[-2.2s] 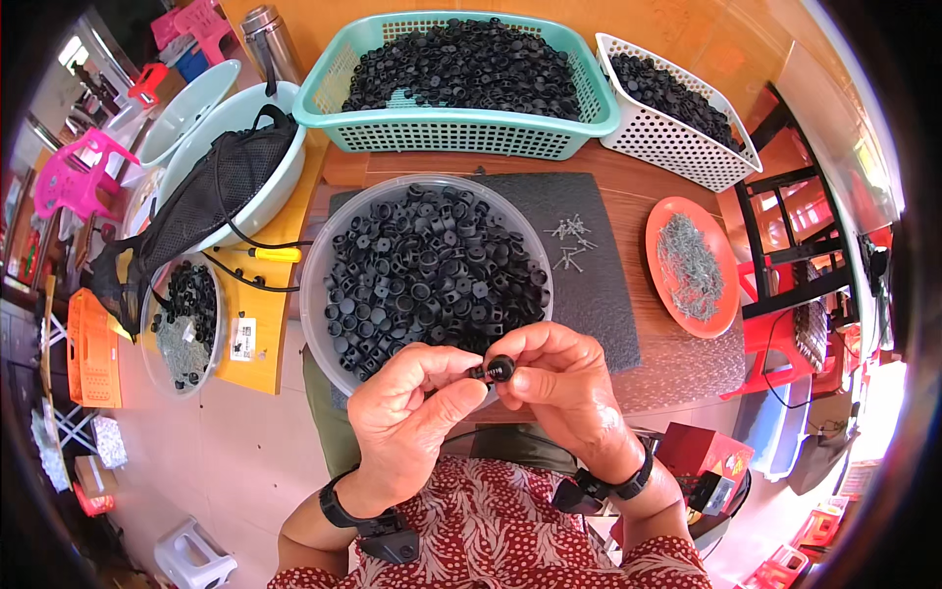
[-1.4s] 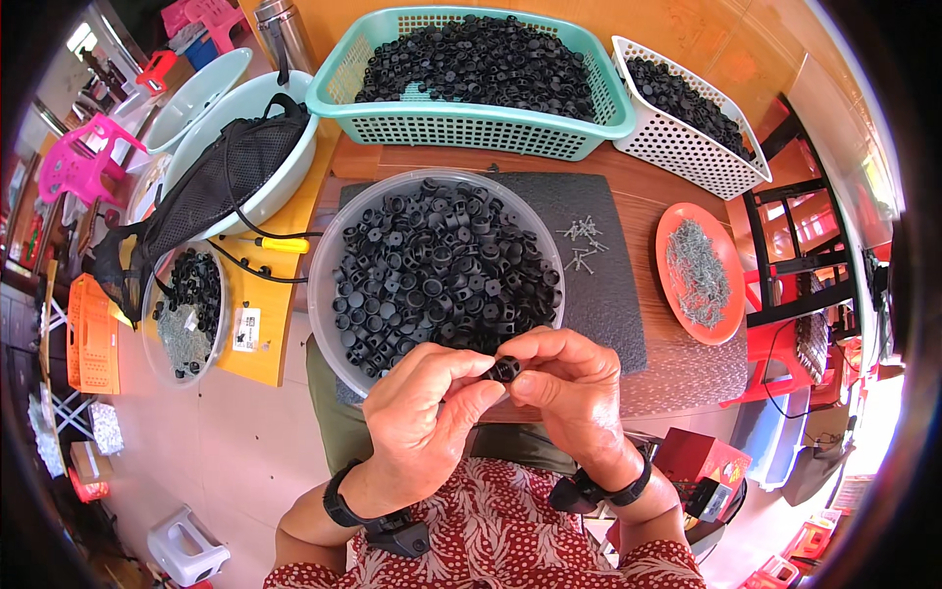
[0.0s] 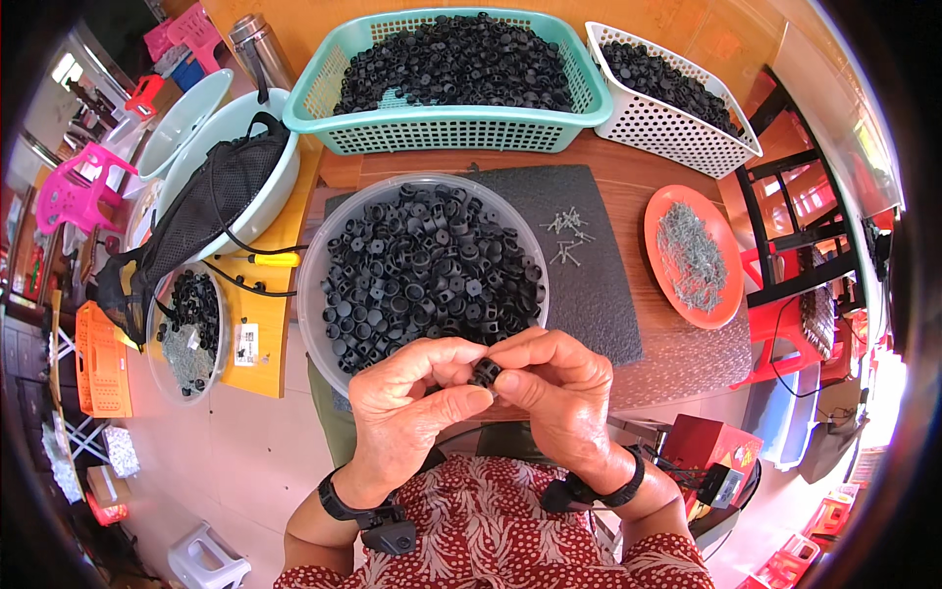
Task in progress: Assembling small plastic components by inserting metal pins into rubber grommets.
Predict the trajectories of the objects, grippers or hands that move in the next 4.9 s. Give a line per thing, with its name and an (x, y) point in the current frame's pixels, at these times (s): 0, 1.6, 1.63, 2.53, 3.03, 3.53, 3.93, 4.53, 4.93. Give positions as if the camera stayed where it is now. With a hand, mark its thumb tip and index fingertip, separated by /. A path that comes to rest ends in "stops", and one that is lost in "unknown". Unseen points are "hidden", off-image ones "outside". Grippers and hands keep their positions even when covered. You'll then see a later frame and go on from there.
left hand: (486, 396)/(474, 348) (495, 397)/(481, 356) (495, 397)/(481, 356) (504, 414)/(478, 370) (489, 392)/(472, 347) (353, 332)/(348, 303) (336, 361)/(346, 347) (342, 371)/(365, 368) (367, 377)/(377, 368)
right hand: (497, 384)/(500, 364) (499, 376)/(503, 363) (500, 377)/(504, 364) (498, 390)/(503, 374) (487, 399)/(498, 358) (699, 142)/(697, 130) (731, 127)/(731, 109) (668, 229)/(662, 210) (646, 274)/(641, 261)

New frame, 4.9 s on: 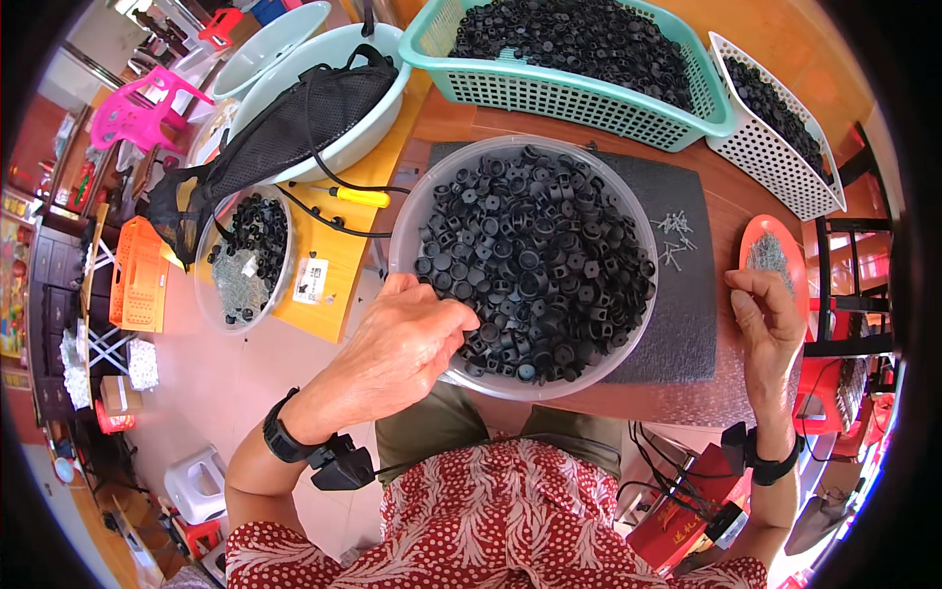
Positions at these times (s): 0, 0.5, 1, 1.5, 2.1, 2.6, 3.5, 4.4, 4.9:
black plastic cap: hidden hidden hidden hidden (548, 335) (551, 338) (556, 342) (507, 344) hidden
small black grommet: hidden hidden hidden hidden (538, 319) (552, 315) (578, 323) (551, 291) (554, 304)
left hand: (450, 341)/(466, 334) (483, 354)/(460, 339) (478, 361)/(477, 345) (473, 351)/(475, 331) (525, 319)/(527, 286) (544, 326)/(541, 286) (560, 311)/(568, 309) (545, 283)/(549, 294) (548, 302)/(545, 301)
right hand: (739, 298)/(738, 284) (724, 320)/(723, 305) (719, 322)/(717, 307) (716, 325)/(716, 311) (553, 359)/(564, 313) (567, 339)/(579, 310) (582, 346)/(595, 317) (661, 330)/(679, 306) (679, 281)/(685, 269)

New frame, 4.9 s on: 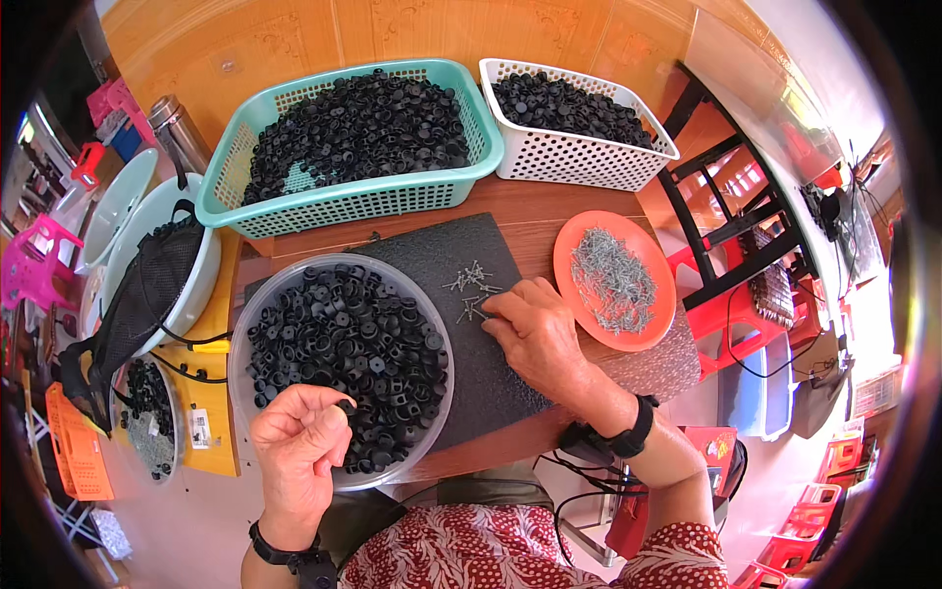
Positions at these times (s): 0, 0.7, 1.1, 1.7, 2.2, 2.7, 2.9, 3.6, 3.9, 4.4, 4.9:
black plastic cap: hidden hidden hidden hidden hidden hidden hidden hidden hidden (355, 431) (374, 422)
small black grommet: (346, 408) (354, 425) (362, 437) (369, 442) (368, 443) (355, 421) (335, 399) (328, 397) (329, 419) (310, 431) (331, 439)
small metal pin: (483, 314) (467, 356) (375, 440) (375, 442) (374, 440) (359, 416) (343, 394) (332, 389) (336, 413) (316, 426) (344, 435)
left hand: (335, 410)/(341, 407) (340, 429)/(354, 417) (354, 446)/(356, 416) (372, 456)/(357, 424) (372, 458)/(358, 428) (364, 432)/(350, 415) (326, 408)/(331, 399) (311, 399)/(330, 392) (315, 434)/(332, 405) (295, 453)/(314, 414) (335, 456)/(322, 427)
right hand: (496, 325)/(495, 312) (489, 366)/(491, 357) (403, 445)/(394, 431) (393, 444)/(391, 427) (389, 444)/(384, 430) (374, 418)/(372, 407) (391, 413)/(388, 402) (376, 443)/(352, 424) (373, 446)/(356, 422) (369, 453)/(366, 441) (385, 438)/(377, 417)

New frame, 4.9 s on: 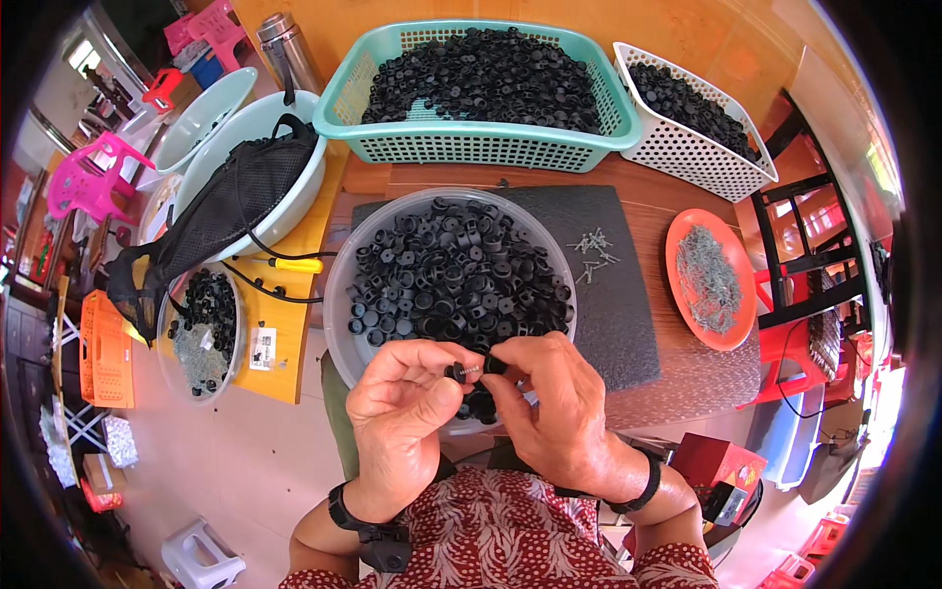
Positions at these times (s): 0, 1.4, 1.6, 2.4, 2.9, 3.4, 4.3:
small black grommet: (455, 373) (462, 380) (469, 383) (473, 382) hidden hidden hidden
left hand: (457, 391)/(445, 359) (445, 386)/(448, 367) (454, 386)/(451, 367) (480, 398)/(464, 369) stops

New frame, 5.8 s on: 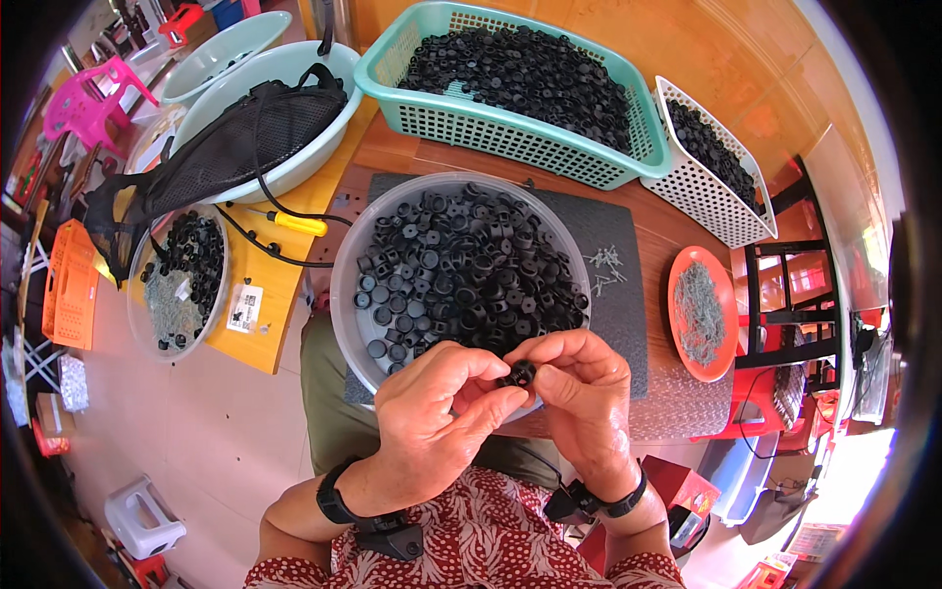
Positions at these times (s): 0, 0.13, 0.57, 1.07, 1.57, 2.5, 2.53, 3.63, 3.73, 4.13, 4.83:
black plastic cap: (521, 373) (518, 374) (517, 378) (526, 384) (533, 384) (525, 382) (525, 382) (529, 389) (529, 390) (532, 389) (541, 381)
left hand: (518, 393)/(499, 370) (517, 393)/(499, 370) (517, 400)/(503, 361) (525, 412)/(513, 366) (534, 409)/(515, 372) (531, 405)/(514, 364) (532, 405)/(514, 364) (531, 411)/(527, 368) (532, 411)/(528, 368) (541, 410)/(533, 365) (544, 405)/(540, 360)
right hand: (538, 372)/(541, 349) (534, 380)/(541, 352) (529, 392)/(537, 364) (539, 391)/(541, 365) (547, 385)/(548, 359) (539, 386)/(542, 357) (539, 385)/(542, 357) (540, 395)/(548, 376) (539, 397)/(549, 378) (543, 394)/(550, 377) (562, 374)/(553, 361)

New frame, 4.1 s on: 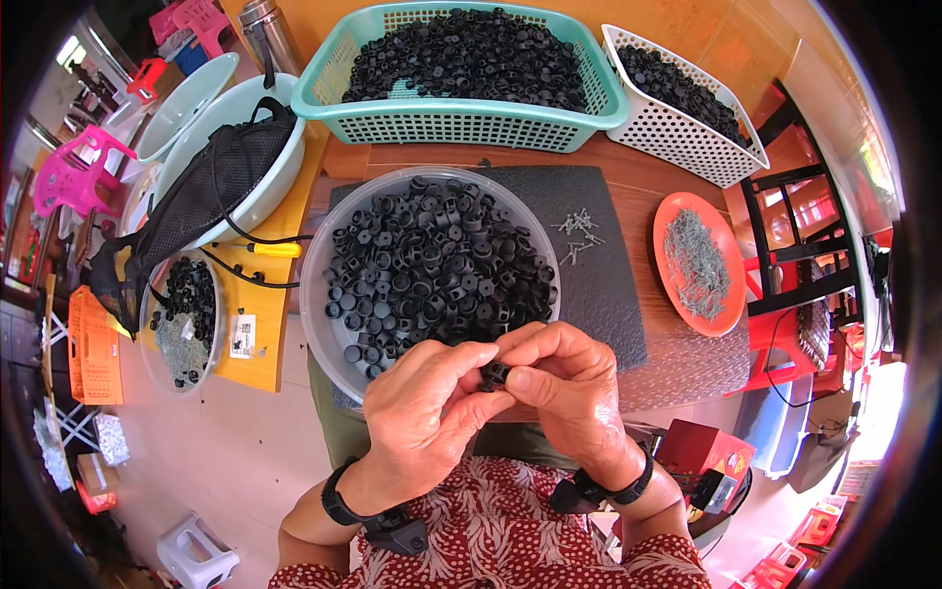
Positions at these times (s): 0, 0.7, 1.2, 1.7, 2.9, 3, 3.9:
black plastic cap: (496, 374) (504, 365) (533, 358) (559, 370) (543, 370) (542, 374) (536, 385)
left hand: (509, 395)/(491, 350) (511, 389)/(495, 344) (538, 387)/(522, 333) (570, 402)/(555, 346) (550, 394)/(539, 347) (549, 399)/(540, 353) (550, 407)/(537, 370)
right hand: (511, 377)/(514, 359) (527, 354)/(517, 342) (556, 349)/(544, 344) (582, 362)/(572, 352) (564, 368)/(559, 344) (561, 374)/(560, 349) (548, 386)/(548, 371)

